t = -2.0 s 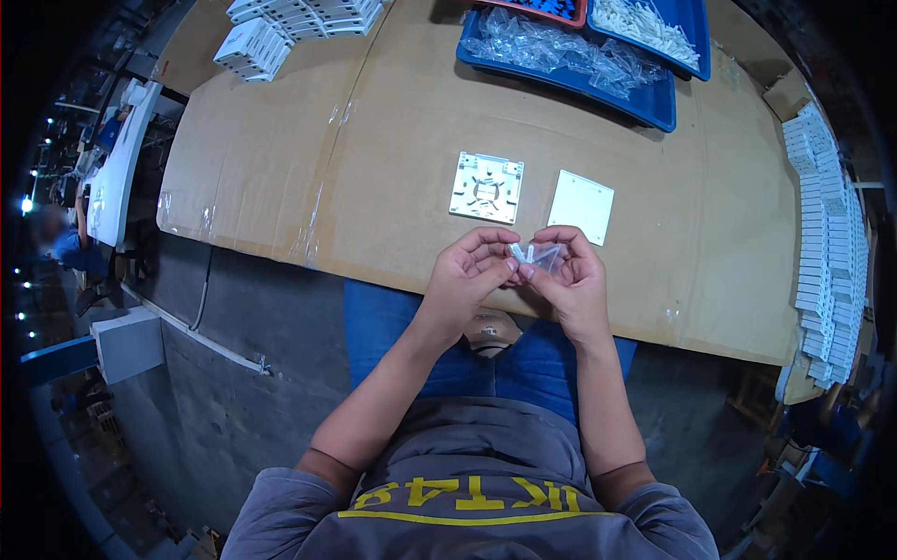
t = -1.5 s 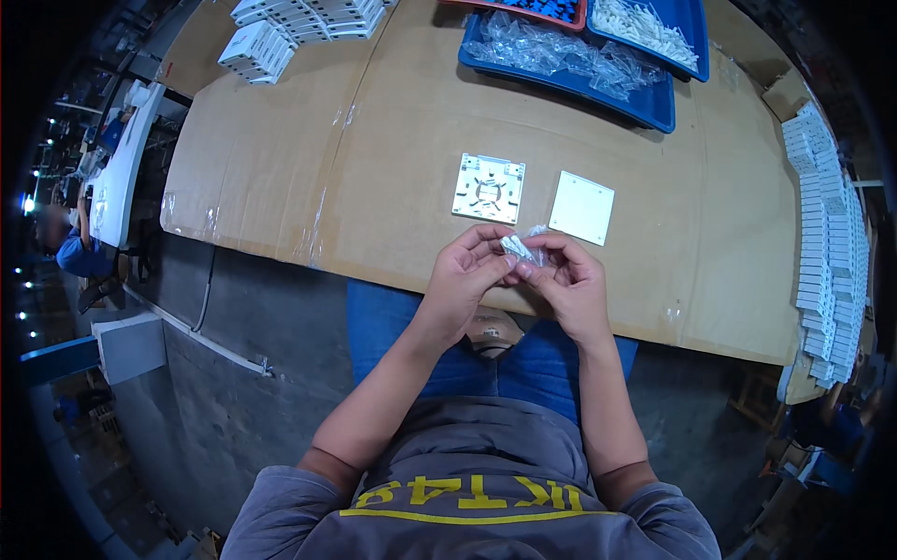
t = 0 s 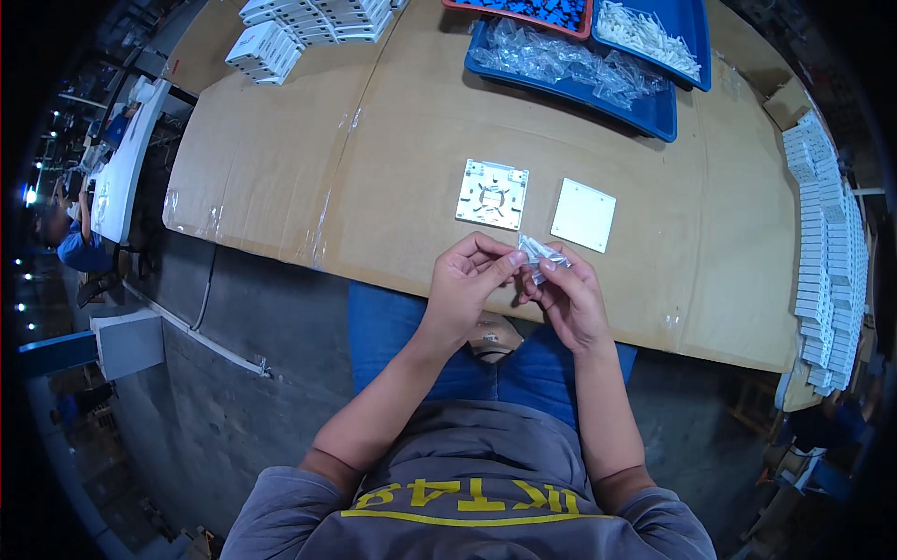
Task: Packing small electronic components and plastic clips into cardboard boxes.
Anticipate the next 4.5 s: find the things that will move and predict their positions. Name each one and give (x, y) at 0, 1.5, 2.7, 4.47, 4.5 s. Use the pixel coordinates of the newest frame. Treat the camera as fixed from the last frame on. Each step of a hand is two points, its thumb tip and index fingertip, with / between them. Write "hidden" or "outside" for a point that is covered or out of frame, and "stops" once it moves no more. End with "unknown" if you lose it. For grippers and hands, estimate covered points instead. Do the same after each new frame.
small clear plastic bag of parts: (540, 255) (519, 250) (516, 270) (519, 252) (518, 254)
left hand: (515, 259)/(512, 251) (505, 251)/(501, 230) (506, 257)/(505, 244) (497, 251)/(507, 240) (498, 252)/(509, 242)
right hand: (547, 261)/(535, 258) (536, 261)/(535, 254) (523, 269)/(522, 255) (534, 261)/(534, 244) (535, 260)/(533, 246)

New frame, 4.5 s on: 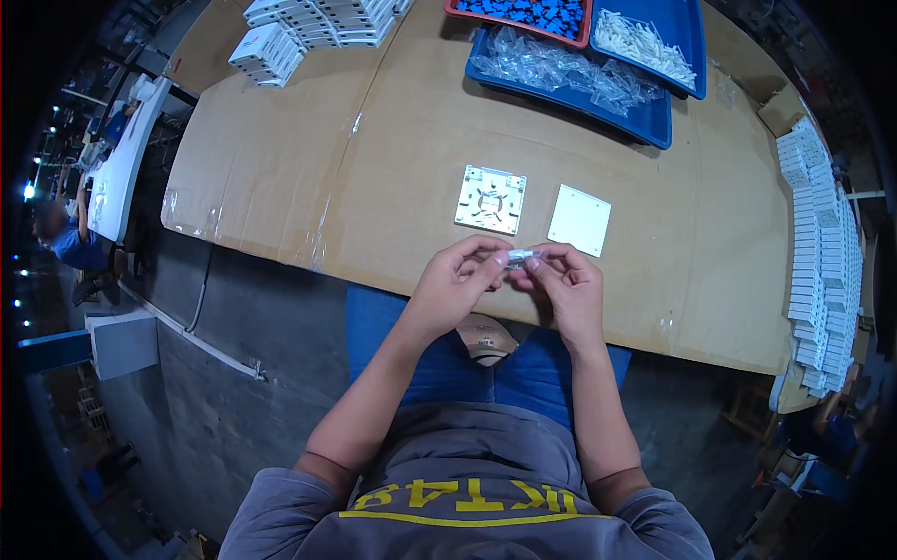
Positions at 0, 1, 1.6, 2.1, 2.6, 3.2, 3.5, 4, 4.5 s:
small clear plastic bag of parts: (516, 258) (491, 199) (494, 206) (500, 209) (502, 213) (511, 217) (521, 222) stops
white square plastic box base: (489, 199) (489, 199) (493, 201) (501, 204) (506, 207) (508, 213) (519, 217) stops
left hand: (496, 255)/(507, 246) (472, 202)/(478, 189) (480, 224)/(480, 207) (488, 239)/(495, 217) (488, 240)/(500, 214) (493, 249)/(499, 215) (505, 250)/(496, 188) (516, 259)/(497, 190) (518, 257)/(497, 193)
right hand: (532, 263)/(530, 250) (506, 211)/(508, 200) (509, 206)/(517, 202) (523, 215)/(526, 214) (531, 212)/(533, 213) (540, 224)/(539, 222) (572, 214)/(568, 207) (609, 73)/(606, 68) outside

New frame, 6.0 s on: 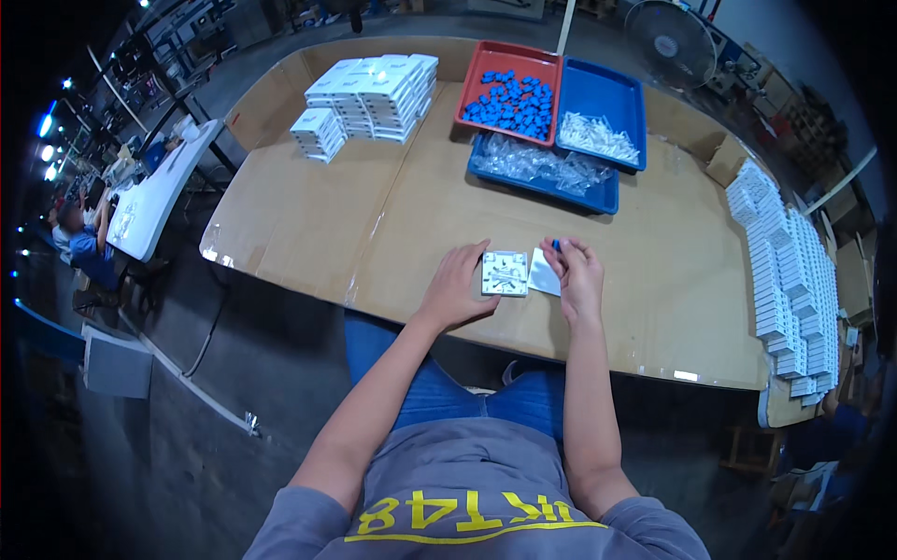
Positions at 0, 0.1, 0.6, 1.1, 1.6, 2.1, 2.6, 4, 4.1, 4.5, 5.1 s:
small clear plastic bag of parts: (505, 276) (505, 276) (503, 276) (501, 272) hidden hidden hidden (472, 264) (468, 266) (466, 295) (489, 315)
white square plastic box base: (505, 273) (504, 273) (502, 277) (494, 277) (491, 277) (488, 278) (489, 277) (471, 267) (467, 270) (467, 298) (492, 319)
white square plastic lid with logo: (547, 273) (547, 273) (547, 273) (547, 273) (547, 273) (547, 273) (547, 273) (563, 270) (558, 267) (638, 236) (532, 275)
small blue plastic connector: (556, 245) (549, 263) (527, 259) (492, 262) (491, 262) (489, 263) (489, 262) (470, 241) (470, 247) (492, 308) (514, 334)
right hand: (566, 239)/(563, 239) (561, 257)/(552, 257) (537, 262)/(531, 253) (496, 271)/(495, 253) (496, 269)/(494, 255) (493, 278)/(492, 259) (491, 283)/(495, 260) (571, 268)/(582, 256) (557, 280)/(575, 257) (660, 246)/(645, 217) (556, 260)/(524, 254)

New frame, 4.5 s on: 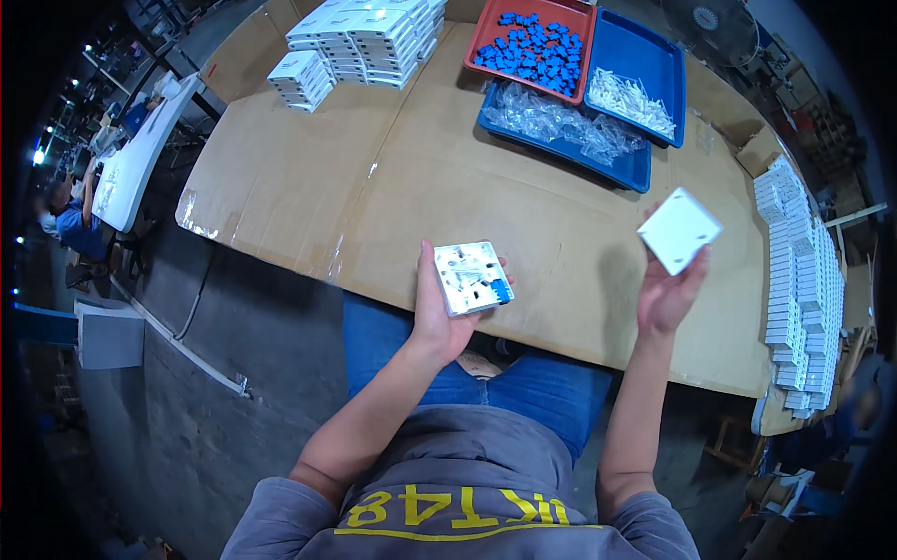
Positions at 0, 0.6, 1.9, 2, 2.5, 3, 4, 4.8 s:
small clear plastic bag of parts: (471, 276) (497, 299) (503, 310) (504, 310) (505, 308) (505, 308) hidden hidden
white square plastic box base: (472, 277) (499, 303) (506, 312) (507, 312) (506, 313) (505, 313) (493, 313) (494, 332)
white square plastic lid with logo: (680, 231) (555, 264) (508, 290) (508, 289) (505, 287) (504, 286) (504, 307) (497, 320)
small blue plastic connector: (500, 291) (523, 322) (529, 328) (530, 328) (528, 331) (527, 328) hidden hidden
left hand: (422, 243)/(486, 246) (459, 264)/(521, 279) (474, 267)/(522, 273) (474, 268)/(522, 274) (479, 266)/(522, 275) (479, 268)/(519, 275) (463, 269)/(512, 273) (455, 284)/(516, 272)
right hand: (703, 248)/(688, 209) (585, 247)/(543, 230) (513, 299)/(497, 279) (513, 297)/(498, 274) (511, 284)/(493, 277) (508, 284)/(492, 278) (509, 340)/(505, 287) (505, 376)/(497, 309)

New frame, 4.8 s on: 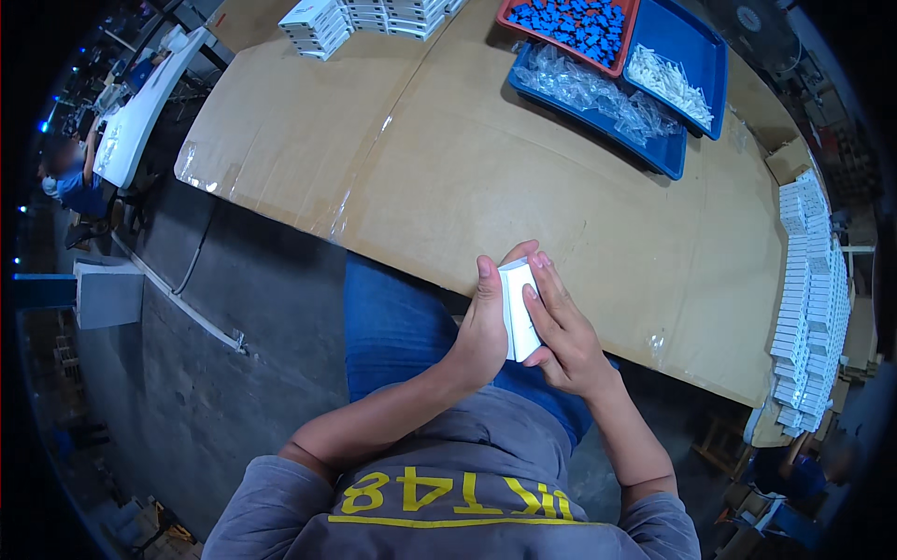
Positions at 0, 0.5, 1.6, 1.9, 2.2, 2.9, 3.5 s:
white square plastic box base: (510, 314) (528, 298) (536, 263) (567, 280) (568, 299) (561, 319) (560, 316)
white square plastic lid with logo: (524, 309) (539, 304) (540, 293) (558, 298) (566, 316) (559, 334) (558, 332)
left hand: (473, 257)/(539, 247) (560, 303)/(554, 235) (530, 286)/(537, 250) (531, 300)/(516, 219) (550, 330)/(562, 281) (547, 341)/(571, 303) (550, 343)/(569, 304)
right hand: (518, 363)/(516, 288) (519, 371)/(546, 300) (548, 318)/(563, 278) (562, 308)/(602, 262) (571, 329)/(588, 288) (558, 347)/(574, 305) (557, 344)/(572, 304)

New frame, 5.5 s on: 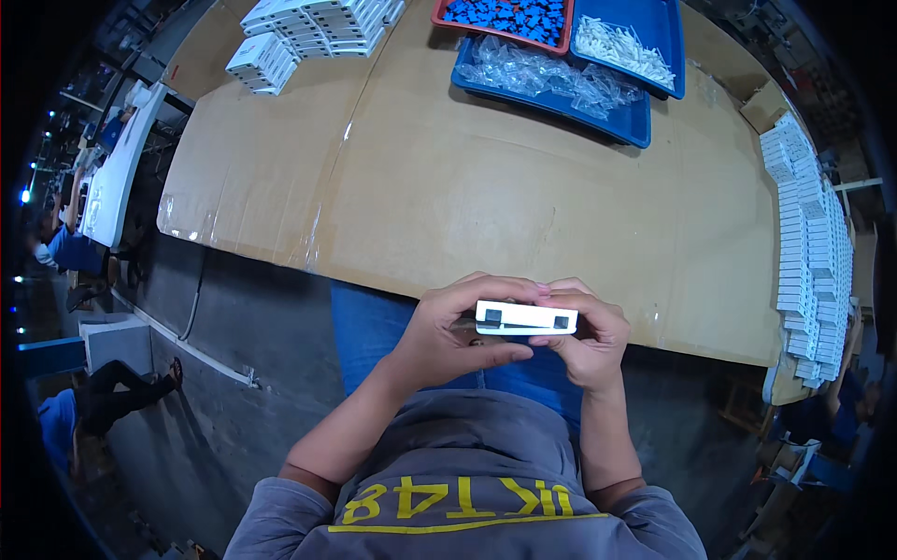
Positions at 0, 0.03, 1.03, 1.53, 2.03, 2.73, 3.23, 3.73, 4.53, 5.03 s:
white square plastic box base: (526, 315) (524, 315) (518, 317) (529, 312) (511, 310) (497, 307) (488, 296) (502, 284) (493, 288) (498, 272)
white square plastic lid with logo: (524, 330) (523, 330) (518, 331) (529, 329) (511, 324) (497, 317) (491, 312) (501, 305) (491, 306) (503, 297)
left hand: (528, 344)/(536, 301) (529, 345)/(536, 301) (522, 346)/(530, 304) (521, 343)/(525, 300) (514, 333)/(513, 299) (506, 324)/(504, 292) (495, 319)/(494, 293) (495, 315)/(495, 288) (497, 313)/(489, 291) (494, 302)/(489, 278)
right hand: (528, 339)/(538, 302) (528, 339)/(538, 303) (524, 337)/(532, 301) (529, 335)/(540, 302) (511, 339)/(516, 288) (506, 322)/(508, 292) (517, 311)/(520, 279) (516, 307)/(519, 285) (503, 321)/(507, 297) (515, 308)/(519, 284)

